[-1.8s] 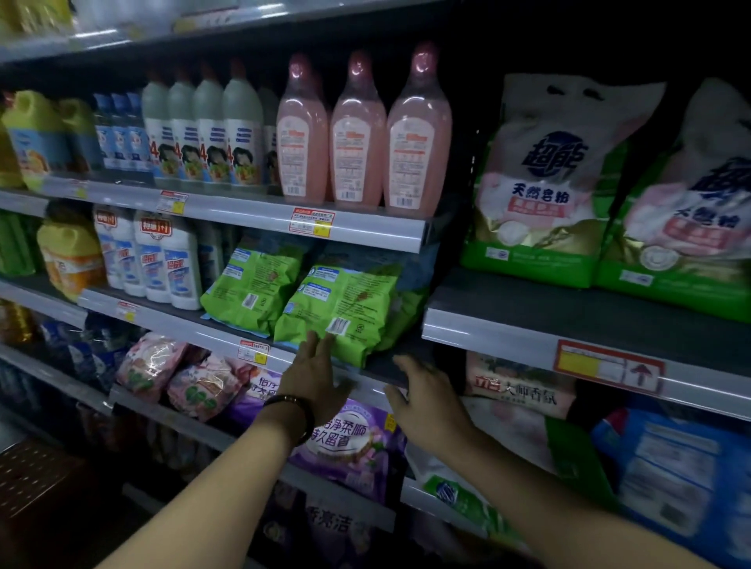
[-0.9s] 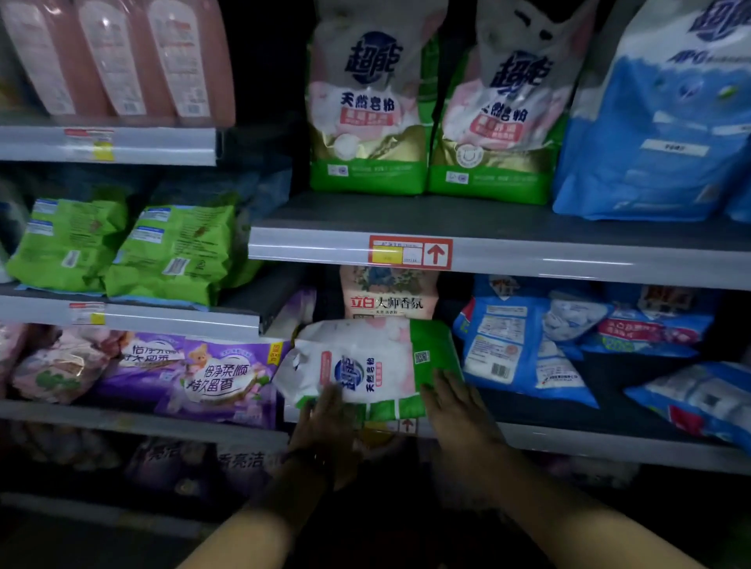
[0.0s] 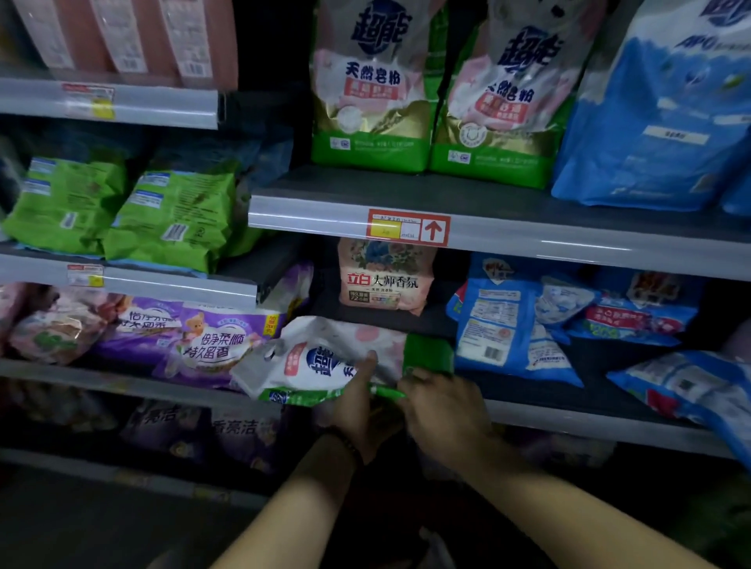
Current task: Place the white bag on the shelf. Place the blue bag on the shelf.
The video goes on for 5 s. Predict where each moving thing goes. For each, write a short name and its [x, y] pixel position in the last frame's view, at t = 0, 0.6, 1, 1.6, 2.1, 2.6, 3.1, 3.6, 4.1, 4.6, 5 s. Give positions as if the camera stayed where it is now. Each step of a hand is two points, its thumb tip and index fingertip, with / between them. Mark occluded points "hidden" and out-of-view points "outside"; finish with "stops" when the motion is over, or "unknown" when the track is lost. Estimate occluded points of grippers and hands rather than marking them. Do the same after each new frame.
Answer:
white and green soap powder bag: [350, 361] [365, 395] [384, 386] [387, 200] [387, 101] [379, 108] [382, 111] [368, 94] stops
crumpled blue detergent bag: [692, 393] [692, 393] [692, 393] [692, 393] [692, 393] [692, 393] [692, 393] [692, 393] [692, 393] [692, 393] outside
left hand: [379, 355]/[415, 374] [358, 429]/[352, 407] [336, 420]/[341, 388] [344, 262]/[328, 242] [346, 90]/[340, 81] [390, 142]/[306, 97] [388, 146]/[327, 95] [496, 181]/[501, 169] [516, 402]/[517, 380] [580, 416]/[586, 369] [583, 407]/[566, 364]
right hand: [397, 396]/[401, 391] [440, 400]/[446, 382] [452, 414]/[453, 393] [473, 210]/[485, 195] [449, 106]/[458, 85] [420, 124]/[426, 108] [418, 132]/[424, 126] [511, 182]/[515, 163] [551, 401]/[553, 391] [702, 437]/[686, 447] [733, 408]/[686, 418]

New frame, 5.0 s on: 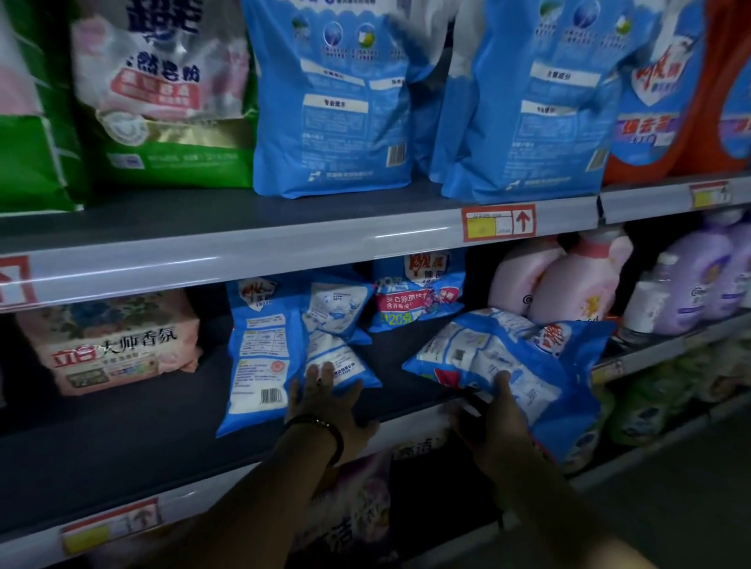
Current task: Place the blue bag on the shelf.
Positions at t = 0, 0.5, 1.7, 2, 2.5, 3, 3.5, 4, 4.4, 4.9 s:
crumpled blue detergent bag: [516, 370] [438, 354] [436, 367] stops
blue and white APG detergent pouch: hidden hidden outside outside outside outside outside outside outside [150, 231]
left hand: [377, 420]/[359, 373] [364, 440]/[353, 390] outside outside outside outside outside outside outside outside
right hand: [492, 367]/[465, 390] [378, 351]/[367, 368] outside outside outside outside outside outside outside/[343, 568] [367, 375]/[412, 254]

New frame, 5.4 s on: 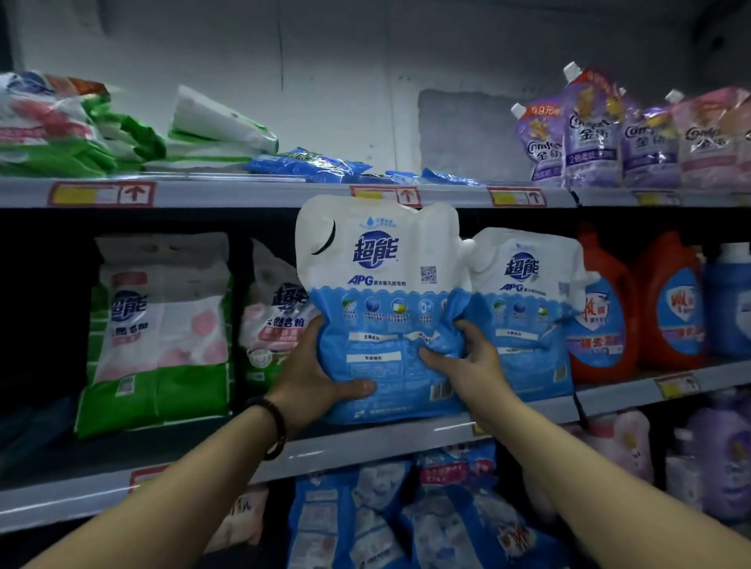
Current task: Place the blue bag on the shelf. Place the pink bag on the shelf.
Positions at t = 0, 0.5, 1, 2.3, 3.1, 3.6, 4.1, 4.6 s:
blue and white APG detergent pouch: [383, 310] [391, 326] [392, 325] hidden hidden hidden [422, 303] [422, 303]
left hand: [377, 388]/[341, 320] [384, 390]/[366, 336] [379, 390]/[348, 352] outside outside outside outside outside
right hand: [418, 347]/[437, 325] [424, 354]/[435, 329] [439, 369]/[458, 353] outside outside outside outside outside

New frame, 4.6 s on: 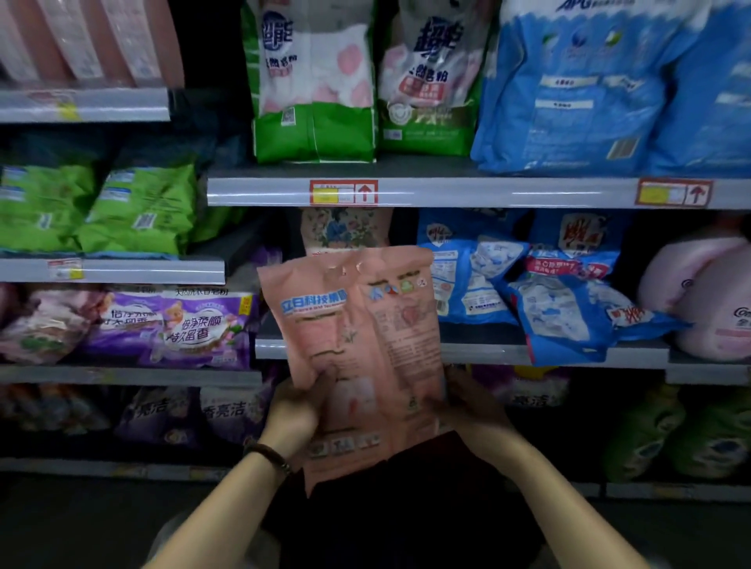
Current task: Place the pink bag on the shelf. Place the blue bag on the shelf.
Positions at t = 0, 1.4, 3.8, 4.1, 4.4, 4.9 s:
pink detergent bag: [361, 358] [340, 253] stops
blue detergent bag: hidden hidden [372, 535] [365, 514] [398, 483] [413, 425]
left hand: [338, 368]/[339, 382] [331, 287]/[305, 276] [351, 528]/[349, 528] [360, 549]/[352, 550] outside/[406, 509] [416, 461]/[400, 440]
right hand: [416, 404]/[424, 376] [373, 288]/[377, 280] unknown

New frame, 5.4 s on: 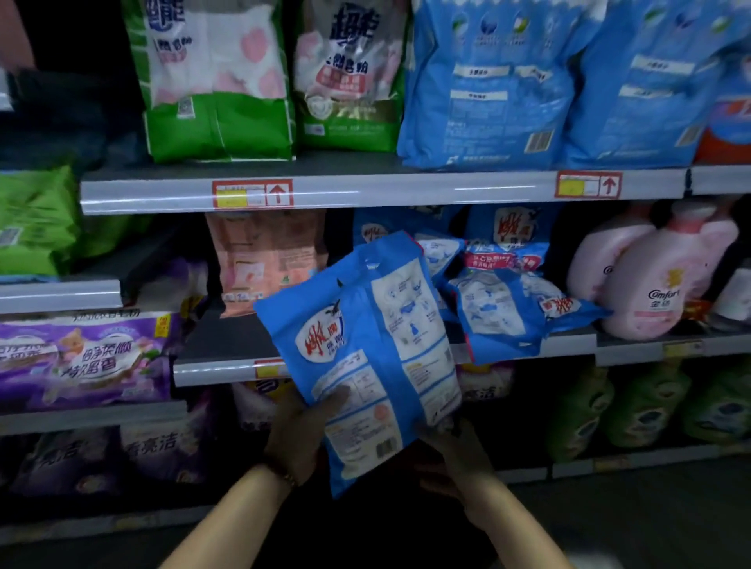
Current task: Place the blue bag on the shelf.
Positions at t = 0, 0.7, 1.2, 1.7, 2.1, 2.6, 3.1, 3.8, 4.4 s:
blue detergent bag: [366, 358] [389, 271] [384, 279] stops
blue detergent bag: hidden hidden hidden hidden outside outside [352, 511] [424, 478] [483, 341]
left hand: [349, 394]/[337, 370] [378, 292]/[336, 283] [347, 364]/[346, 367] [289, 555]/[293, 547] [298, 554]/[300, 560] [288, 544]/[300, 545] outside/[331, 542] [382, 487]/[385, 493] [457, 349]/[445, 351]
right hand: [409, 427]/[431, 417] [399, 331]/[400, 340] [381, 391]/[380, 399] outside outside outside [368, 485]/[374, 515] [442, 384]/[424, 395] [544, 402]/[571, 375]

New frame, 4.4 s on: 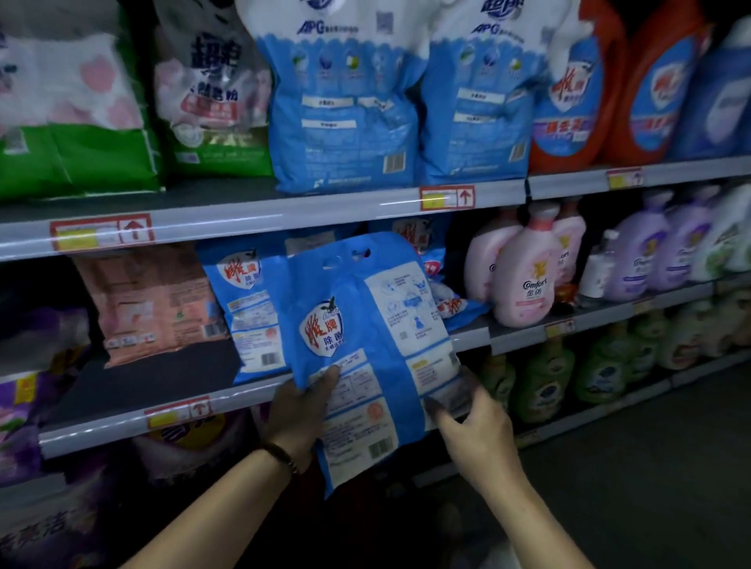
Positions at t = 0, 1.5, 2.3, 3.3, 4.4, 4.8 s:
crumpled blue detergent bag: [455, 307] [455, 307] [455, 307] [455, 307] [417, 330] [435, 324]
blue detergent bag: [366, 352] [435, 335] [417, 274] [414, 241] [418, 253] [418, 253]
left hand: [341, 364]/[336, 367] [371, 354]/[372, 353] [391, 302]/[386, 287] [382, 267]/[380, 259] [411, 305]/[398, 299] unknown
right hand: [423, 400]/[449, 370] [456, 392]/[457, 349] [448, 302]/[455, 283] [439, 253]/[451, 245] [458, 308]/[458, 303] unknown

